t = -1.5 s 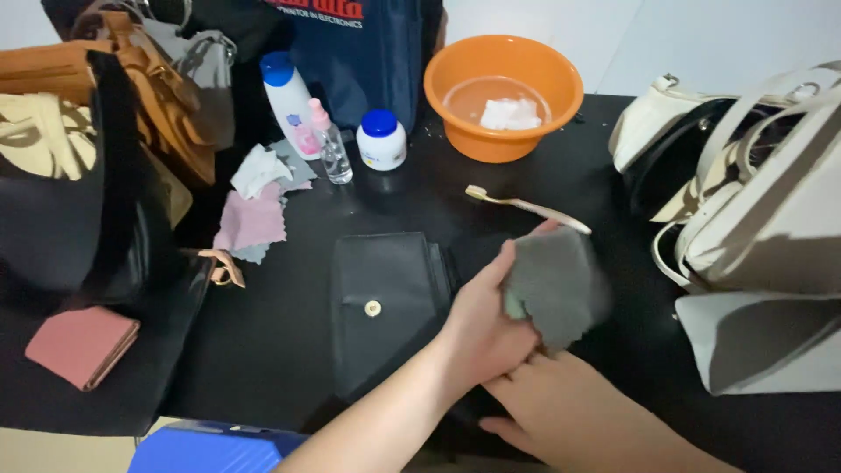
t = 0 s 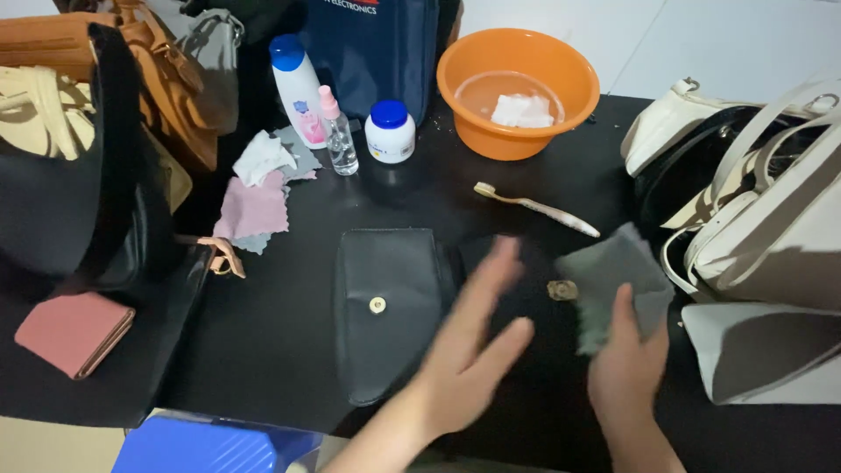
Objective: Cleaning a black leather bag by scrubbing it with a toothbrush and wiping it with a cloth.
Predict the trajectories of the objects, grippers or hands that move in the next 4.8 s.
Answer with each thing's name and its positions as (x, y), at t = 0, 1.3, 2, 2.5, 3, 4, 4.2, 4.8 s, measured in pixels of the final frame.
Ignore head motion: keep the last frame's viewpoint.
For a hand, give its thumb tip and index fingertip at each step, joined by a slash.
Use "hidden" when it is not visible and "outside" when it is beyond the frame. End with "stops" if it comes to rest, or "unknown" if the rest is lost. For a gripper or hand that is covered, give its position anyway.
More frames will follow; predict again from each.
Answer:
small black leather bag: (397, 310) (397, 310) (397, 310) (397, 310) (416, 257) (416, 252) (423, 262) (419, 262)
toothbrush: (536, 208) (536, 208) (525, 208) (555, 107) (503, 107) (553, 124) (558, 124) (503, 256)
grey-green cleaning cloth: (615, 286) (421, 300) (275, 213) (262, 214) stops
left hand: (514, 325)/(509, 255) (406, 305)/(416, 298) (252, 210)/(215, 181) (357, 344)/(355, 316) (374, 320)/(376, 252) (412, 240)/(414, 195) (422, 234)/(426, 200) (417, 214)/(424, 230)
right hand: (618, 291)/(625, 268) (479, 296)/(476, 259) (544, 221)/(549, 212) (582, 131)/(586, 133) (498, 121)/(504, 104) (573, 161)/(570, 132) (574, 168)/(567, 141) (535, 300)/(526, 265)

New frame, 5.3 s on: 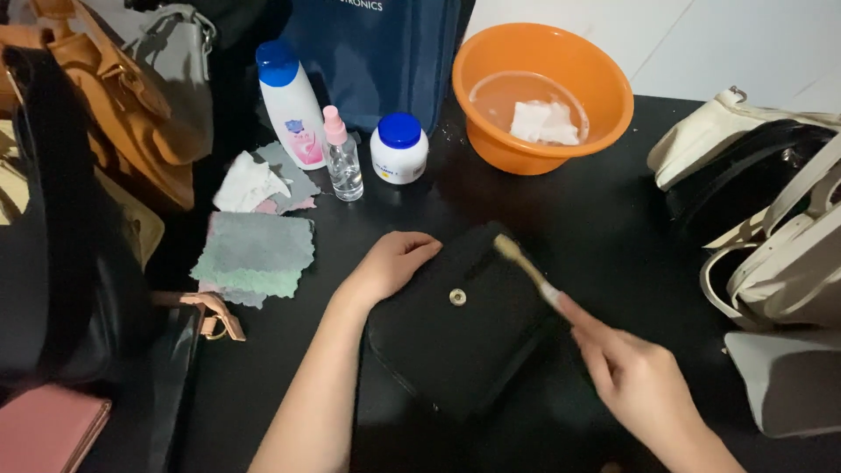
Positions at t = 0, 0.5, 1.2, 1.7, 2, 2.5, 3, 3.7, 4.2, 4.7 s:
toothbrush: (547, 289) (538, 283) (514, 303) (479, 332) (467, 349) (457, 353) (461, 348) (471, 338) (502, 351) (488, 346)
right hand: (578, 356)/(569, 354) (569, 340)/(545, 299) (560, 347)/(539, 302) (534, 379)/(513, 341) (525, 397)/(493, 345) (514, 397)/(495, 368) (507, 400)/(480, 349) (511, 399)/(485, 348) (545, 417)/(517, 367) (528, 411)/(502, 359)

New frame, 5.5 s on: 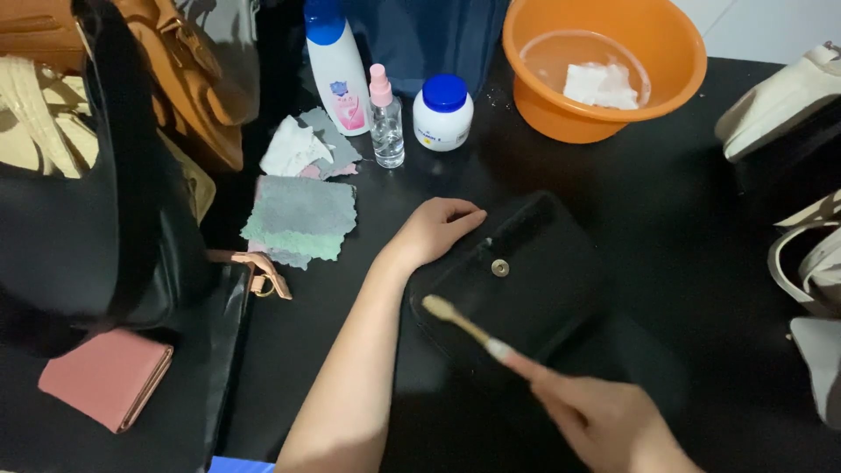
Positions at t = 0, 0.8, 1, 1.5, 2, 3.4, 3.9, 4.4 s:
toothbrush: (494, 346) (596, 299) (578, 303) (543, 289) (591, 297) (596, 337) (610, 313) (713, 116)
left hand: (483, 211)/(490, 224) (484, 212)/(489, 226) (484, 213)/(490, 224) (486, 214)/(492, 228) (486, 214)/(494, 227) (487, 218)/(493, 227) (487, 218)/(493, 227) (499, 224)/(498, 243)
right hand: (543, 402)/(511, 349) (634, 385)/(615, 370) (615, 368)/(592, 321) (591, 333)/(573, 292) (635, 351)/(612, 300) (649, 392)/(631, 371) (641, 381)/(635, 351) (742, 160)/(723, 133)

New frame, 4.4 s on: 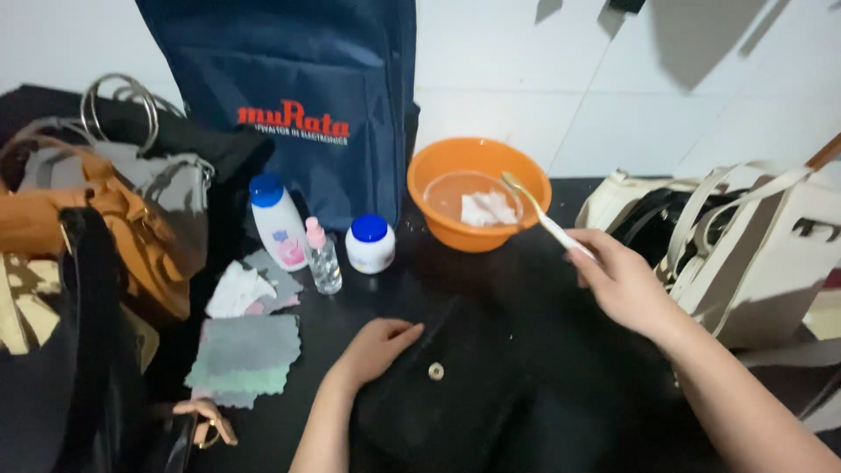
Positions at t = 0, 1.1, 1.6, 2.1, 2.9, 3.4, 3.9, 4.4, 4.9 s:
small black leather bag: (447, 389) (447, 368) (445, 367) (445, 368) (445, 368) (445, 369) (446, 369) (451, 374) (449, 367)
toothbrush: (549, 225) (524, 113) (539, 135) (535, 183) (506, 435) (504, 426) (493, 428) (469, 444) (483, 454)
left hand: (422, 325)/(426, 342) (412, 312)/(420, 326) (412, 312)/(418, 327) (413, 312)/(416, 325) (411, 311)/(417, 334) stops
right hand: (575, 252)/(560, 234) (549, 153)/(529, 110) (544, 177)/(538, 145) (547, 231)/(535, 194) (547, 462)/(519, 429) (550, 456)/(526, 433) (530, 466)/(499, 426) outside/(473, 433) outside/(493, 454)

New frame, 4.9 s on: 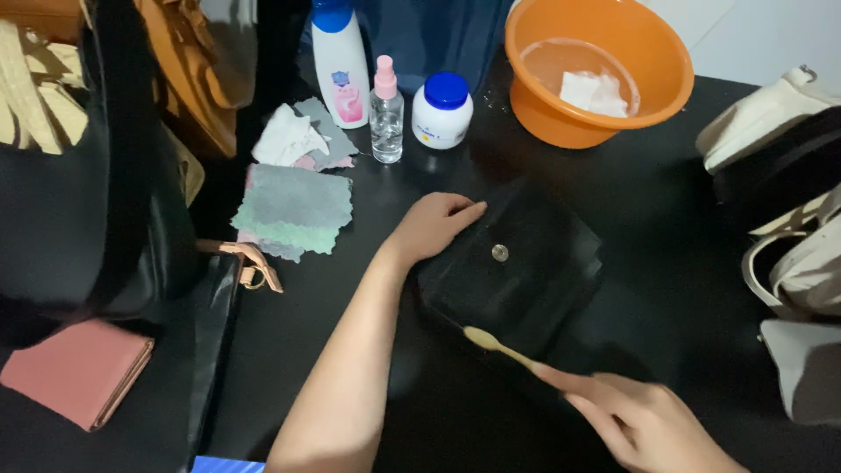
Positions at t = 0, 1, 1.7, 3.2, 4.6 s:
toothbrush: (530, 363) (556, 373) (565, 366) (564, 281) (530, 264)
right hand: (575, 400)/(540, 365) (602, 415)/(567, 372) (616, 406)/(594, 378) (616, 317)/(587, 285) (569, 307)/(541, 263)

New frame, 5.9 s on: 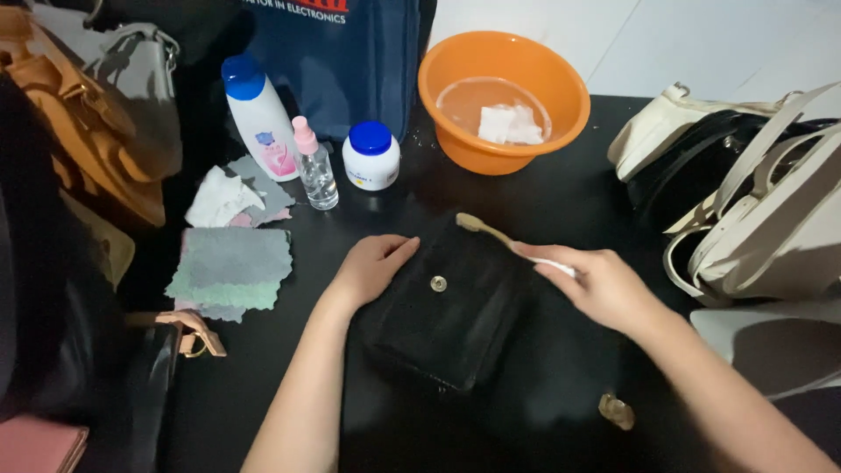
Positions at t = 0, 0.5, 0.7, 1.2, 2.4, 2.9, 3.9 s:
toothbrush: (518, 248) (524, 248) (569, 292) (524, 246) (500, 358) (506, 299) (484, 253)
right hand: (537, 269)/(515, 251) (551, 274)/(529, 252) (597, 316)/(575, 290) (552, 269)/(529, 248) (547, 389)/(548, 389) (533, 344)/(511, 306) (510, 293)/(490, 261)

